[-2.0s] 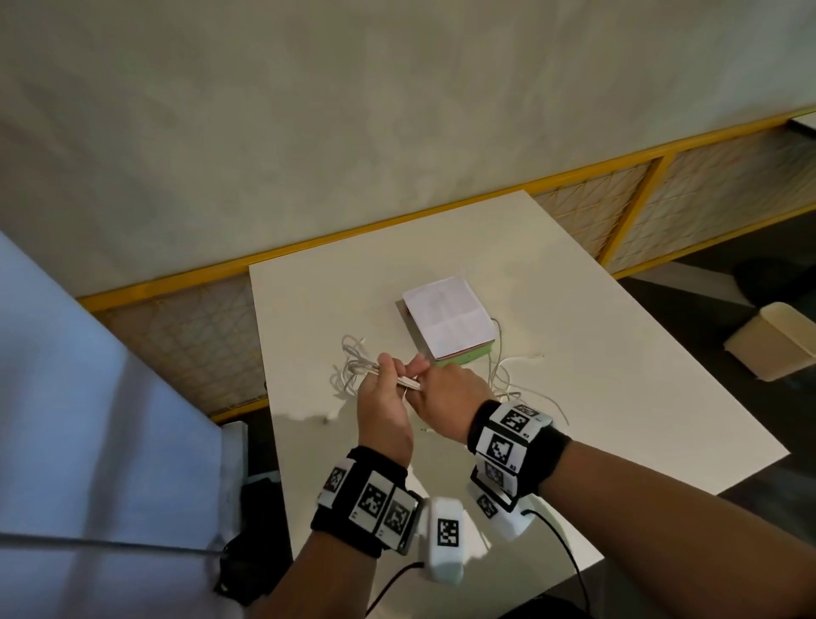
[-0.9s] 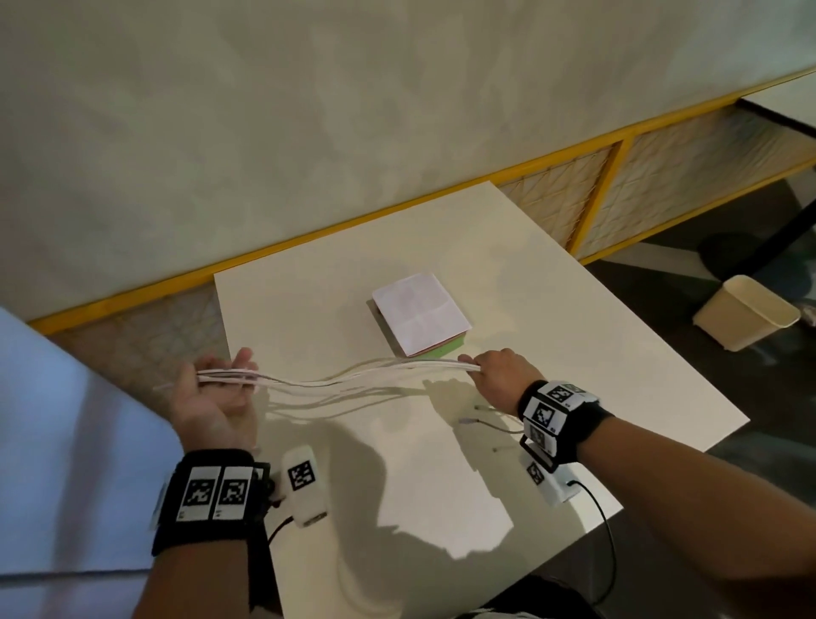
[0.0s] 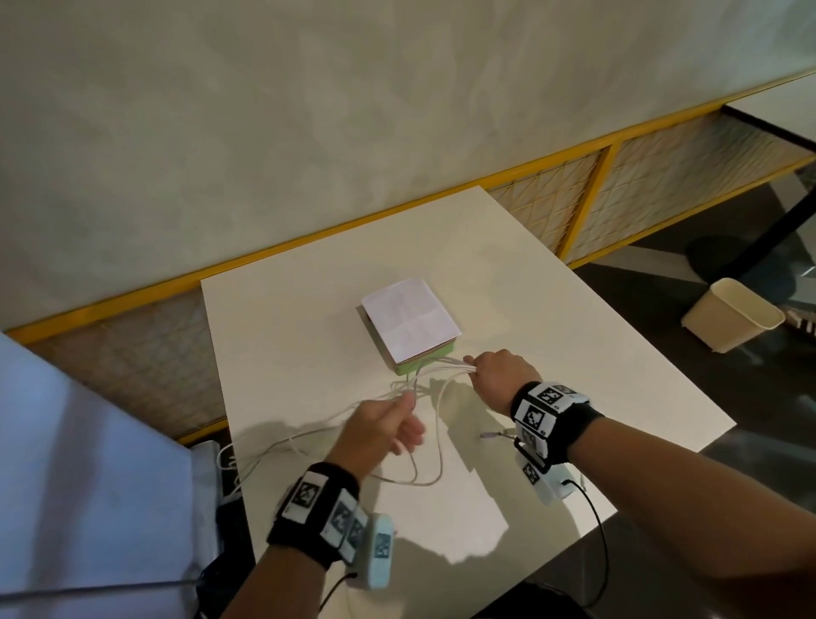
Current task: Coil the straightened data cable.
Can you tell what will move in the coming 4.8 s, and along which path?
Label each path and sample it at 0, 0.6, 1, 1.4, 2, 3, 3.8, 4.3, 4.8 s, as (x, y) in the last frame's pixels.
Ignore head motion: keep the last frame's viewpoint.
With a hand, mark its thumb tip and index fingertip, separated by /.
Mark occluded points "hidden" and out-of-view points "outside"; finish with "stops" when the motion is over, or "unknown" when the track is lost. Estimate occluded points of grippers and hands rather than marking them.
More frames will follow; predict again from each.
white data cable bundle: (414, 389) (383, 378) (409, 387) (409, 400) (375, 403) (406, 414) (379, 422) (409, 422) (384, 435)
left hand: (409, 391)/(422, 433) (433, 346)/(459, 346) (343, 345)/(349, 361) (343, 361)/(347, 379) (359, 379)/(365, 396) (297, 396)/(290, 416) (313, 390)/(309, 420) (277, 412)/(270, 436) (342, 398)/(336, 432)
right hand: (469, 357)/(481, 375) (442, 364)/(446, 360) (477, 395)/(490, 412) (477, 416)/(491, 410) (388, 414)/(387, 387) (488, 416)/(512, 421) (383, 421)/(405, 424) (475, 420)/(485, 412) (386, 444)/(378, 431)

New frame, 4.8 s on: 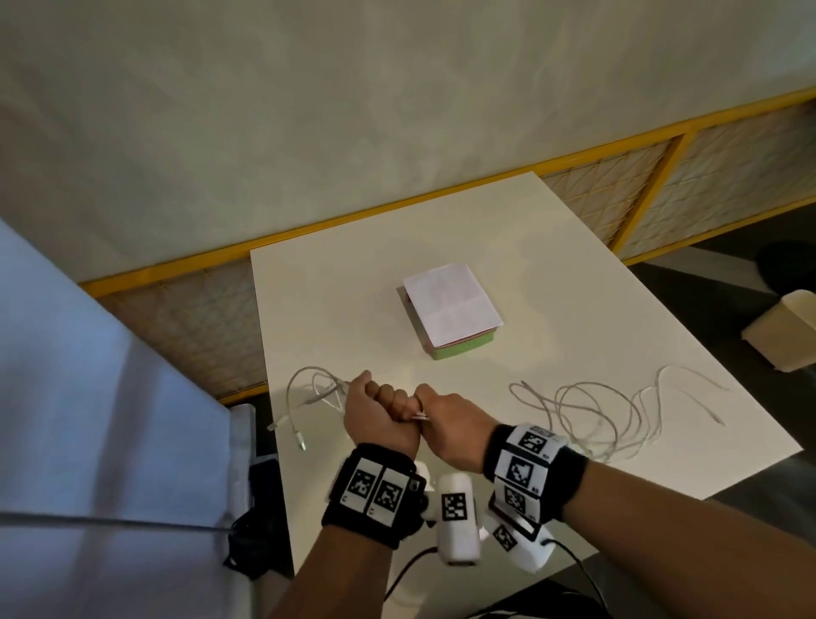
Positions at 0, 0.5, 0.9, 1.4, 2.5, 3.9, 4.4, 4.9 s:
white data cable bundle: (421, 416) (429, 415) (434, 409) (419, 413) (401, 378) (433, 398) (420, 381) (390, 348)
left hand: (382, 375)/(375, 407) (301, 386)/(294, 408) (310, 376)/(304, 401) (316, 363)/(313, 392) (319, 369)/(314, 361) (471, 407)/(453, 384) (446, 372)/(443, 396) (417, 343)/(418, 367)
right hand: (422, 425)/(415, 411) (477, 412)/(488, 418) (498, 407)/(512, 413) (478, 475)/(411, 376) (413, 375)/(433, 380) (394, 331)/(428, 347) (395, 311)/(426, 330) (405, 400)/(396, 353)

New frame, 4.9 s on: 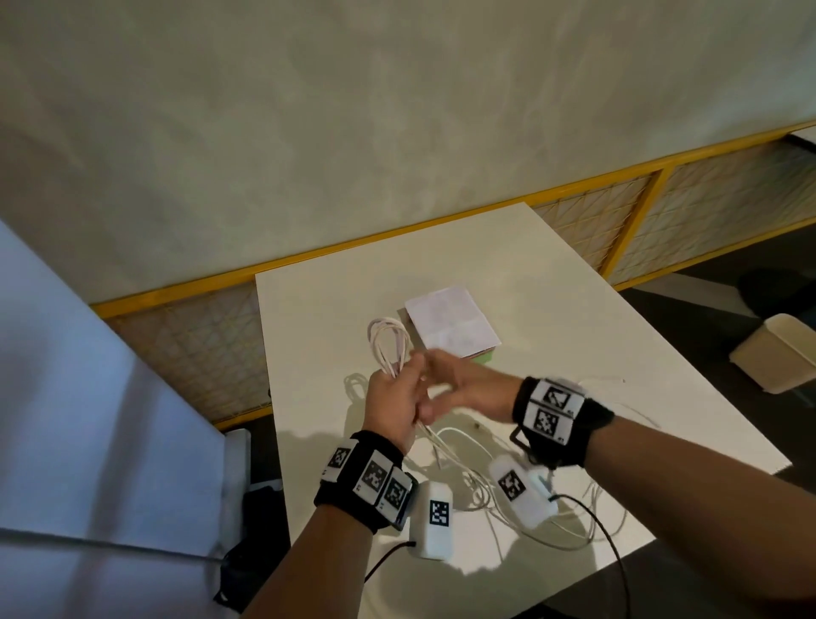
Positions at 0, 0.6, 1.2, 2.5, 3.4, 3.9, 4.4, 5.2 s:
white data cable bundle: (398, 362) (368, 366) (413, 390) (422, 379) (421, 362) (390, 347) (402, 389) (440, 406)
left hand: (423, 358)/(425, 381) (399, 352)/(384, 380) (433, 377)/(413, 417) (449, 404)/(453, 408) (449, 377)/(448, 396) (420, 345)/(430, 362) (435, 390)/(415, 413) (473, 436)/(461, 449)
right hand: (414, 411)/(402, 368) (447, 438)/(472, 439) (438, 368)/(442, 353) (435, 373)/(406, 369) (418, 347)/(398, 330) (426, 439)/(426, 444) (451, 391)/(451, 378) (453, 383)/(427, 351)

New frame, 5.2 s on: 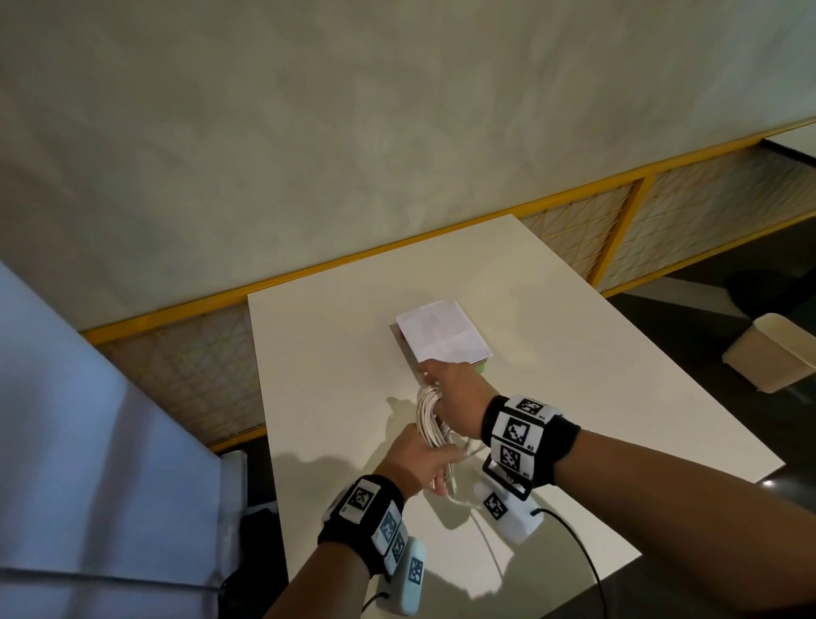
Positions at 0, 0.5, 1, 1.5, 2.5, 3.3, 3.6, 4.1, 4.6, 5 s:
white data cable bundle: (432, 421) (420, 416) (417, 397) (415, 390) (402, 396) (394, 413) (417, 417) (421, 419) (415, 420) (413, 424)
left hand: (466, 450)/(454, 464) (451, 446)/(434, 415) (444, 416)/(438, 407) (448, 411)/(449, 403) (430, 377)/(427, 407) (416, 407)/(409, 435) (454, 440)/(441, 440) (457, 433)/(453, 440) (452, 445)/(451, 433) (447, 438)/(449, 439)
right hand: (444, 398)/(417, 366) (440, 404)/(417, 392) (437, 393)/(413, 374) (436, 381)/(403, 367) (423, 474)/(411, 437) (442, 403)/(445, 413) (432, 402)/(418, 366) (423, 396)/(407, 384) (421, 400)/(402, 382) (411, 407)/(401, 398)

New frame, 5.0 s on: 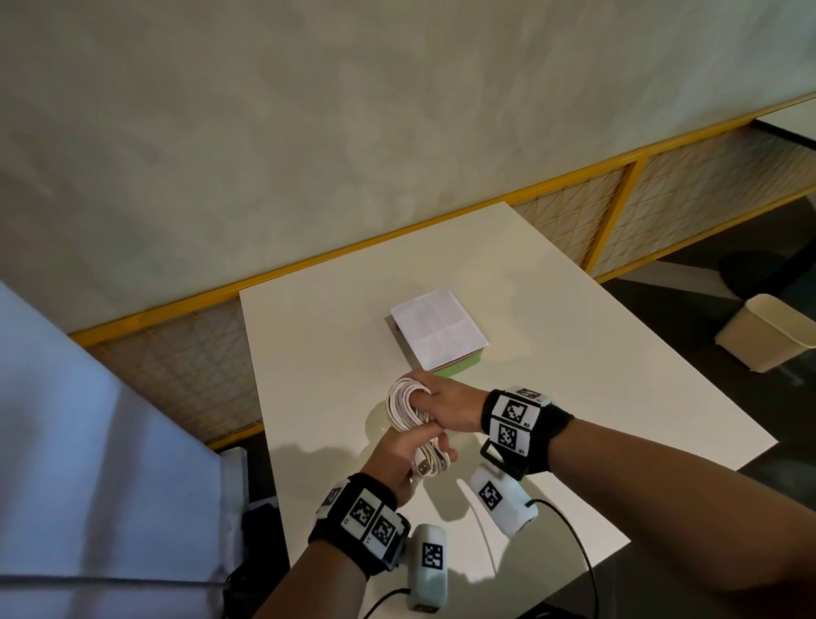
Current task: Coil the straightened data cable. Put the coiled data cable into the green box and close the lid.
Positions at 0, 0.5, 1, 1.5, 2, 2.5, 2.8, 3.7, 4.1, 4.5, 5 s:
white data cable bundle: (411, 416) (418, 402) (415, 420) (378, 361) (402, 345) (403, 347) (403, 347) (463, 392) (471, 398) (468, 385) (464, 389)
green box drawer: (456, 365) (456, 365) (456, 365) (456, 365) (453, 355) (466, 369) (472, 380) (467, 360) stops
left hand: (445, 429)/(447, 430) (440, 431)/(443, 420) (430, 455)/(434, 459) (400, 376)/(383, 388) (421, 352)/(413, 368) (423, 358)/(416, 372) (422, 357)/(417, 372) (436, 408)/(445, 399) (464, 412)/(471, 389) (420, 356)/(408, 334) (429, 362)/(415, 350)
right hand: (408, 399)/(398, 390) (381, 405)/(397, 367) (386, 406)/(395, 402) (473, 396)/(465, 363) (469, 395)/(453, 357) (478, 399)/(472, 386) (488, 414)/(485, 409) (455, 407)/(467, 405) (464, 403)/(480, 407) (487, 396)/(493, 400) (474, 400)/(489, 396)

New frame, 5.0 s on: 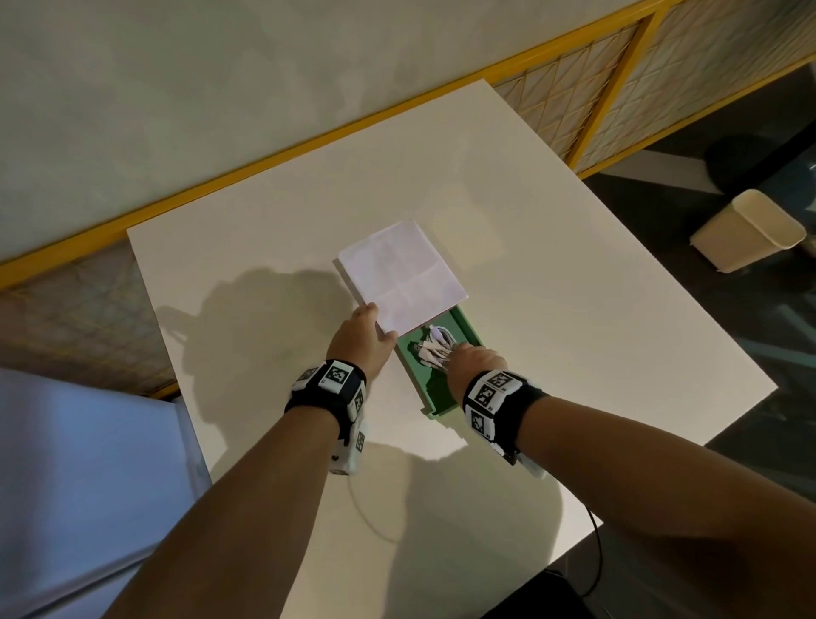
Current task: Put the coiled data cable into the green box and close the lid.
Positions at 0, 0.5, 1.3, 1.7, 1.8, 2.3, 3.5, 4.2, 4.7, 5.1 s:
green box drawer: (440, 361) (425, 354) (431, 354) stops
left hand: (393, 328)/(374, 309) (397, 328)/(374, 306) (410, 332)/(372, 310) (410, 328)/(376, 313) (398, 321)/(372, 308) (385, 335)/(372, 307) stops
right hand: (451, 365)/(468, 358) (440, 346)/(455, 336) (419, 362)/(450, 311) (443, 352)/(441, 316) (459, 357)/(449, 327) (464, 353)/(464, 322) (428, 363)/(446, 317) (471, 349)/(467, 321) (441, 379)/(456, 322) (446, 377)/(458, 336)

